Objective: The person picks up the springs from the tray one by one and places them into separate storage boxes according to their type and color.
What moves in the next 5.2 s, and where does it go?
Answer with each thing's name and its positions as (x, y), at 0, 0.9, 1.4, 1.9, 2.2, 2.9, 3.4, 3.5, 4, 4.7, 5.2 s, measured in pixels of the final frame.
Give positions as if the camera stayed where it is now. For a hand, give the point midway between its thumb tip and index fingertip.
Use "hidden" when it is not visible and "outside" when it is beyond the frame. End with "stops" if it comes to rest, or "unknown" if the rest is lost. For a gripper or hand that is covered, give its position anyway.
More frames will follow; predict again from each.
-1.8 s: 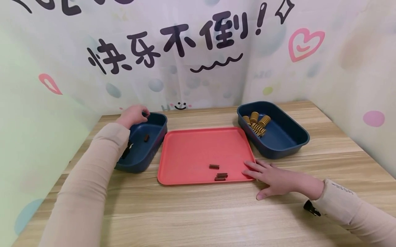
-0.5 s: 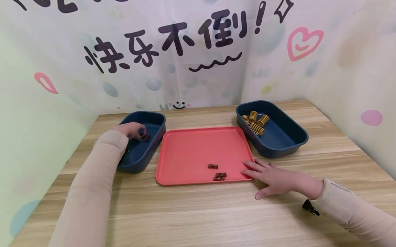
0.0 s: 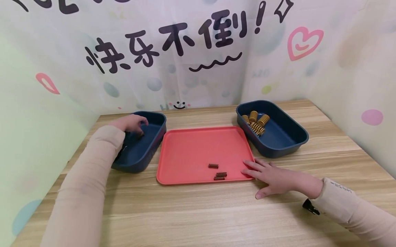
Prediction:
small brown spring: (213, 166) (213, 166) (213, 166) (213, 166) (213, 166) (214, 166) (211, 166) (210, 166) (205, 165) (195, 157) (189, 149)
left hand: (145, 129) (181, 129) (197, 142) (210, 156) (213, 163) (215, 170) (211, 169) (210, 170) (205, 168) (195, 161) (188, 152)

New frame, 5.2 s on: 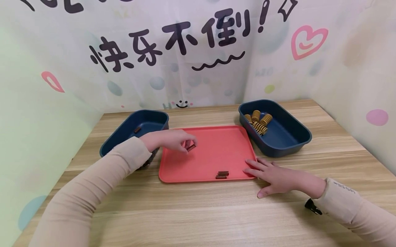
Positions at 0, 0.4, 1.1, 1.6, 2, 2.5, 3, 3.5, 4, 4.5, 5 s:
small brown spring: (191, 148) (185, 142) (173, 131) (163, 124) (160, 124) (155, 125) (152, 126) (149, 129) (146, 134) stops
left hand: (191, 151) (186, 145) (174, 134) (165, 126) (160, 125) (156, 127) (152, 128) (148, 130) (146, 136) (145, 133) (159, 119)

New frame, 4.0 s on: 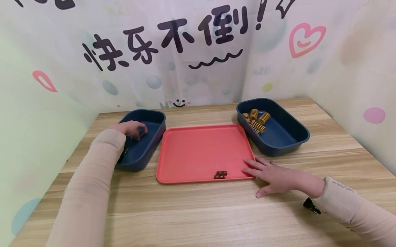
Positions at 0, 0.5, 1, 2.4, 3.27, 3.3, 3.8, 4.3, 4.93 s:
small brown spring: (222, 173) (222, 173) (222, 173) (222, 173) (222, 173) (222, 173) (218, 171) (215, 168) (208, 160)
left hand: (142, 136) (142, 134) (156, 118) (218, 168) (221, 174) (221, 174) (218, 172) (214, 171) (208, 163)

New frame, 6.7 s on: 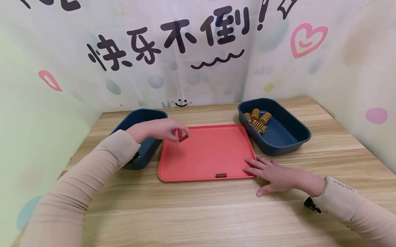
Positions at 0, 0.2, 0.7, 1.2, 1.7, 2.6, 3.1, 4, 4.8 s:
small brown spring: (183, 138) (181, 134) (171, 127) (161, 122) (156, 123) (151, 132) (149, 135) (152, 137) hidden
left hand: (185, 140) (182, 137) (171, 129) (162, 124) (156, 124) (151, 132) (148, 136) (158, 117) (205, 148)

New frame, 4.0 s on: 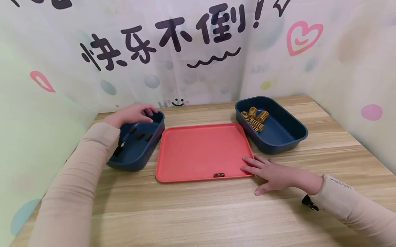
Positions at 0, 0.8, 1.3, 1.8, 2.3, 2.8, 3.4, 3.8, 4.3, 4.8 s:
small brown spring: (219, 175) (219, 175) (219, 175) (219, 175) (219, 175) (217, 174) (215, 171) (210, 166) (205, 162) (198, 159)
left hand: (155, 117) (202, 148) (214, 168) (218, 174) (218, 176) (218, 176) (214, 173) (209, 169) (204, 165) (198, 161)

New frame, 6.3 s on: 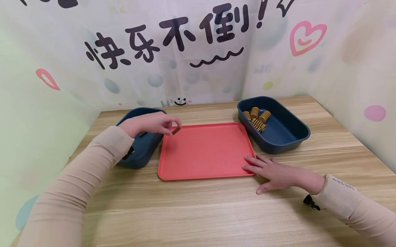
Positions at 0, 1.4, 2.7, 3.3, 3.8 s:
small brown spring: (176, 130) (153, 123) (149, 134) stops
left hand: (176, 132) (153, 124) (149, 135) (147, 135) (145, 128)

